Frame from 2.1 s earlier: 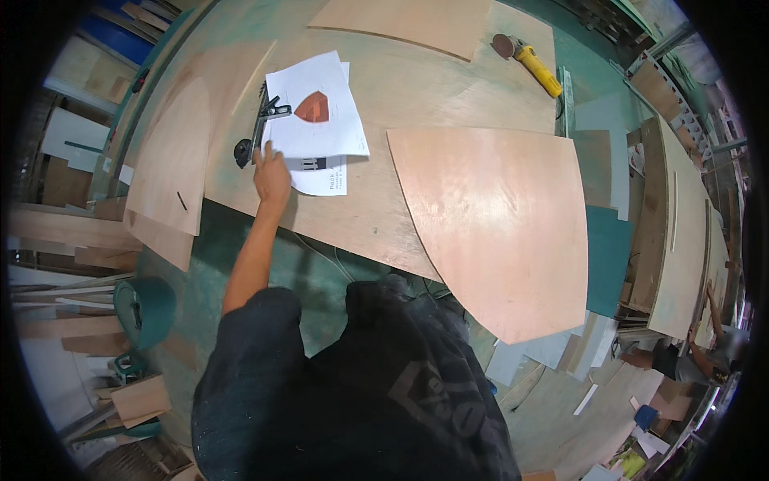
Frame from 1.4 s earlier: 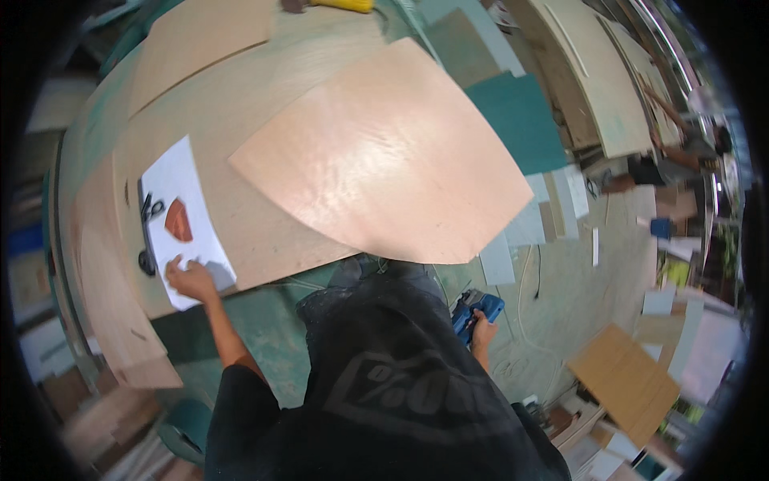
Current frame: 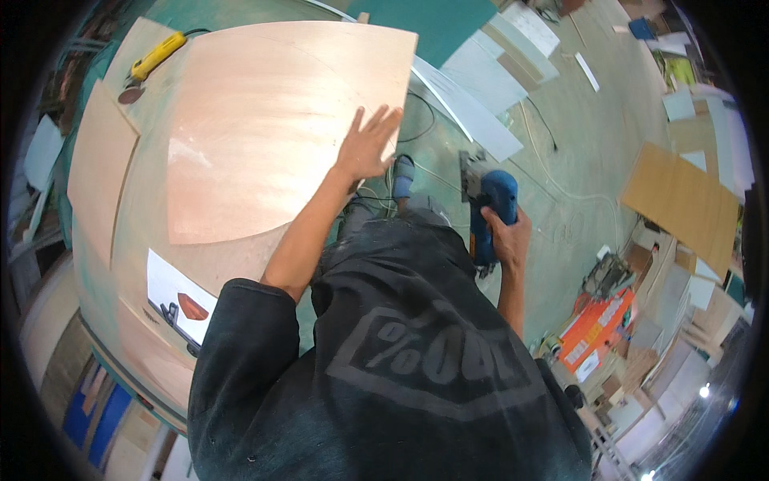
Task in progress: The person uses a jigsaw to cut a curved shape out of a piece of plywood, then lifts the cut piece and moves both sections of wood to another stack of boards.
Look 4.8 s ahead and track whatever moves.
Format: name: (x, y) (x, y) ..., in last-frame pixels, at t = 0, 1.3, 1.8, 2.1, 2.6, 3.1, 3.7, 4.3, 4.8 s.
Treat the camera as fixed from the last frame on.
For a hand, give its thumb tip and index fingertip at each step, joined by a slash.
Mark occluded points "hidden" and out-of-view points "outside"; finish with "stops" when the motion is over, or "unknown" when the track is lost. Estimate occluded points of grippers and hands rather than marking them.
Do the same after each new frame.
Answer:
blue electric jigsaw: (489, 207) (463, 200) (421, 194) (416, 189) (408, 192) (417, 196) stops
large curved plywood panel: (286, 126) (281, 122) (281, 125) (293, 124) (300, 139) (299, 151) stops
left hand: (390, 157)/(400, 111) (393, 166)/(375, 122) (247, 84)/(221, 88) (208, 77)/(177, 97) stops
right hand: (487, 210)/(493, 209) (463, 216)/(471, 206) (420, 207)/(430, 207) (415, 203)/(426, 204) (409, 206)/(418, 207) (418, 207)/(425, 212) (421, 207)/(426, 210) (424, 210)/(428, 213) (422, 210)/(429, 217)

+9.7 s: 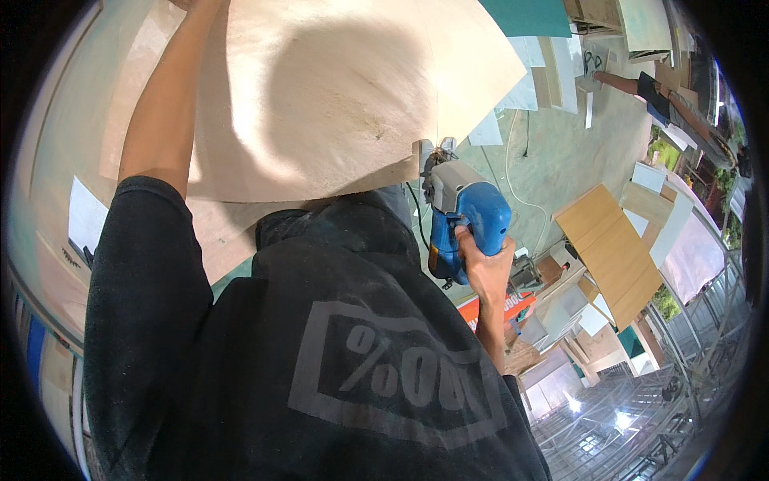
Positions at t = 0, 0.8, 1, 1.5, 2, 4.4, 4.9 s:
blue electric jigsaw: (461, 213) (463, 211) (463, 210) (463, 210) (462, 210) (479, 178) (482, 169)
large curved plywood panel: (306, 75) (301, 87) (299, 90) (299, 94) (296, 94) hidden (312, 87)
right hand: (461, 227)/(464, 239) (464, 227)/(465, 239) (464, 227)/(466, 239) (465, 228)/(467, 239) (465, 232)/(466, 241) (480, 207)/(484, 209) (483, 196)/(487, 205)

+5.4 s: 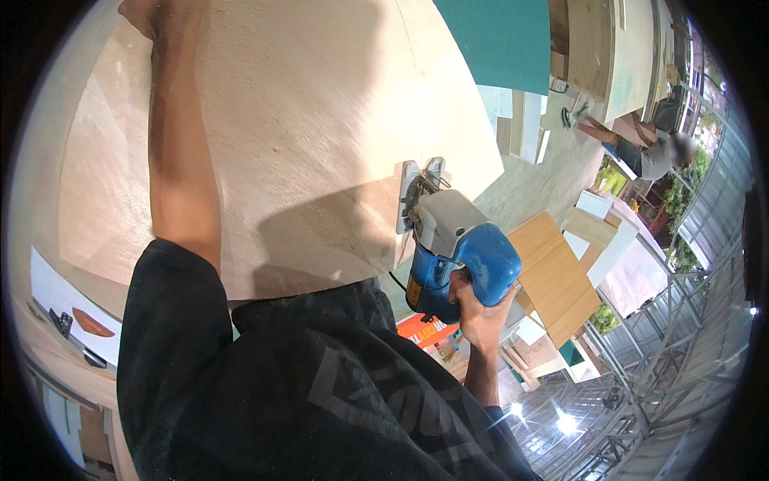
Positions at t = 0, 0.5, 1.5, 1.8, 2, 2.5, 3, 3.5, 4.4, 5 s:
blue electric jigsaw: (457, 245) (460, 240) (467, 221) (470, 210) (472, 205) (474, 195) (475, 192) (445, 269) (473, 205) (478, 191)
large curved plywood panel: (281, 135) (275, 137) (262, 138) (259, 133) (258, 131) (254, 131) (258, 130) (287, 133) (271, 134) (268, 135)
right hand: (459, 275)/(459, 280) (463, 270)/(463, 274) (474, 254)/(475, 251) (477, 241)/(478, 248) (478, 236)/(480, 246) (483, 225)/(484, 235) (480, 224)/(482, 229) (446, 298)/(450, 296) (475, 239)/(477, 242) (482, 224)/(486, 221)

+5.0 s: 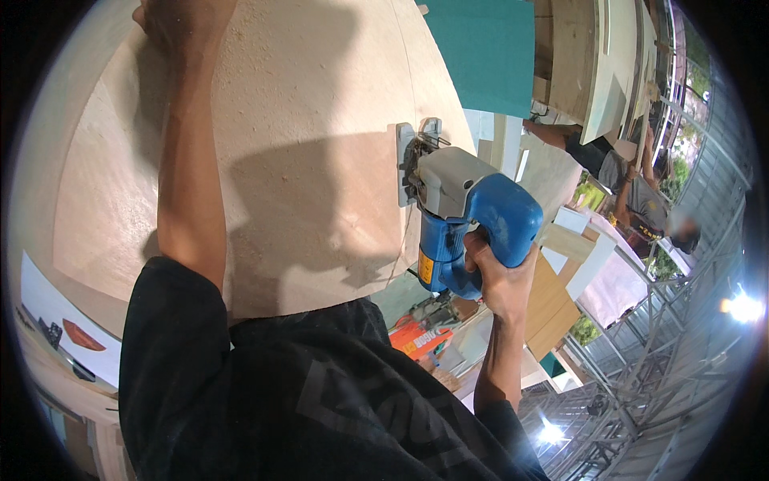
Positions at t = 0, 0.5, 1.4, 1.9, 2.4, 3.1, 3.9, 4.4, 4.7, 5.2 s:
blue electric jigsaw: (467, 208) (469, 203) (468, 197) (467, 196) (468, 197) (468, 194) stops
large curved plywood panel: (274, 149) (270, 151) (265, 154) (264, 157) (265, 162) (261, 177) (268, 189) (276, 198) (278, 203) (288, 204)
left hand: outside outside outside outside outside outside/(204, 4) (225, 17)/(213, 30) (233, 35)/(222, 44) (240, 46)/(228, 56) (255, 55)/(240, 59)
right hand: (471, 238)/(474, 236) (472, 232)/(475, 237) (475, 226)/(476, 229) (474, 223)/(476, 229) (475, 222)/(477, 230) (477, 218)/(480, 225) (477, 215)/(480, 220) (477, 216)/(480, 215) (477, 216)/(480, 213) (476, 214)/(480, 221)

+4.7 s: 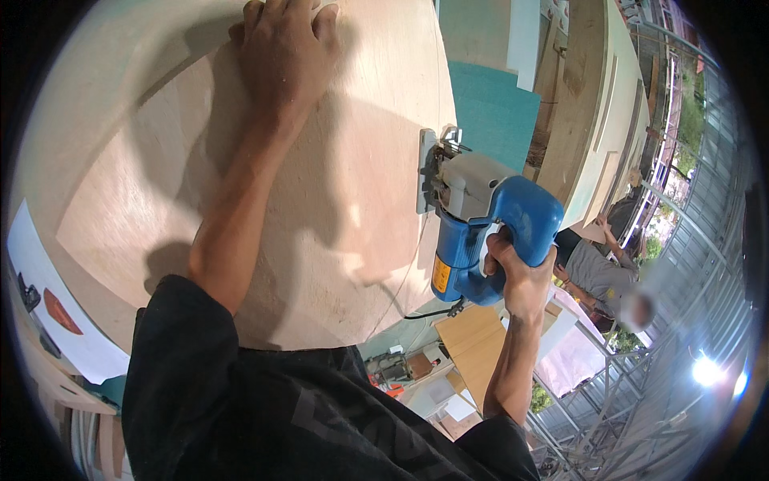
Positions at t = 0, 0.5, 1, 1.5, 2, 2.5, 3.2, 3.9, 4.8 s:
large curved plywood panel: (294, 180) (298, 190) (302, 202) (308, 210) (313, 218) (314, 231) (317, 242) (315, 247) (319, 253)
left hand: (324, 11)/(311, 13) (328, 28)/(310, 27) (337, 45)/(316, 45) (337, 59)/(321, 58) (337, 78)/(326, 80) (341, 99)/(327, 97) (343, 116)/(330, 112) (344, 124)/(331, 121) (350, 139)/(335, 134)

